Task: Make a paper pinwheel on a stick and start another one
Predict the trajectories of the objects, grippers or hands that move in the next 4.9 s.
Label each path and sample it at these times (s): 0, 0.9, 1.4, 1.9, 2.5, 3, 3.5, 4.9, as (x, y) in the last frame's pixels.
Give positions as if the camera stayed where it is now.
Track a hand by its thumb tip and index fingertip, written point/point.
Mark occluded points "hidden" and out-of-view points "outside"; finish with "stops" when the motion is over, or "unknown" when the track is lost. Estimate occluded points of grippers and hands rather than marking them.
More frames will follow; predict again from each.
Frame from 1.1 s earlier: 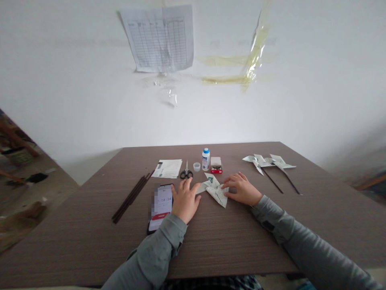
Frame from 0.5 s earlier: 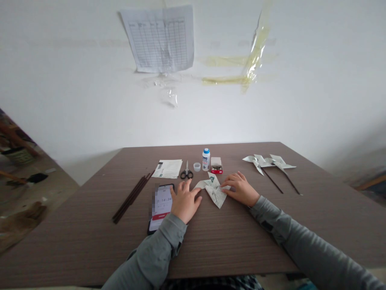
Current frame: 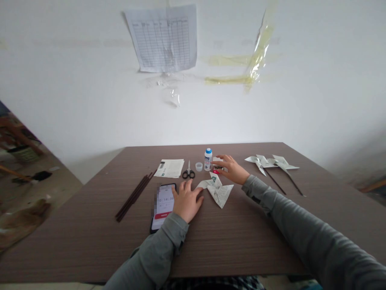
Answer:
white glue bottle with blue top: (208, 160) (210, 158) (224, 169) (225, 172) (220, 175) (220, 174) (220, 173) hidden
right hand: (217, 169)/(208, 163) (215, 163)/(203, 158) (225, 173)/(218, 161) (218, 175)/(220, 176) (213, 180)/(219, 183) stops

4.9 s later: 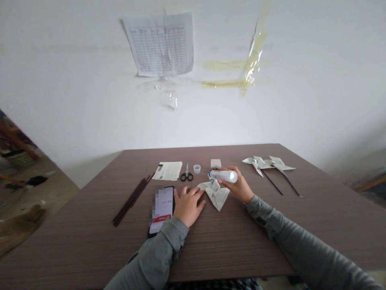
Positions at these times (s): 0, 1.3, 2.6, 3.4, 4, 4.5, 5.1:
white glue bottle with blue top: hidden hidden (220, 163) (206, 162) stops

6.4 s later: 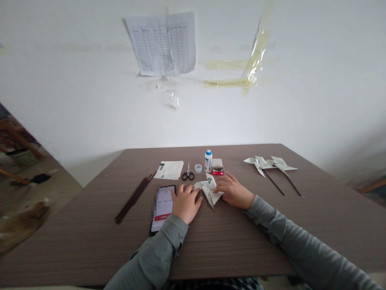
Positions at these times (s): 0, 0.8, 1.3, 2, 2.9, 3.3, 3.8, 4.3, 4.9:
left hand: (198, 198)/(201, 191) (207, 202)/(202, 190) (207, 203)/(205, 188) (209, 203)/(210, 190) stops
right hand: (223, 194)/(211, 195) (217, 188)/(213, 186) (216, 188)/(212, 190) (216, 188)/(212, 191) (216, 190)/(211, 191) (215, 189)/(209, 190) (216, 192)/(209, 190) stops

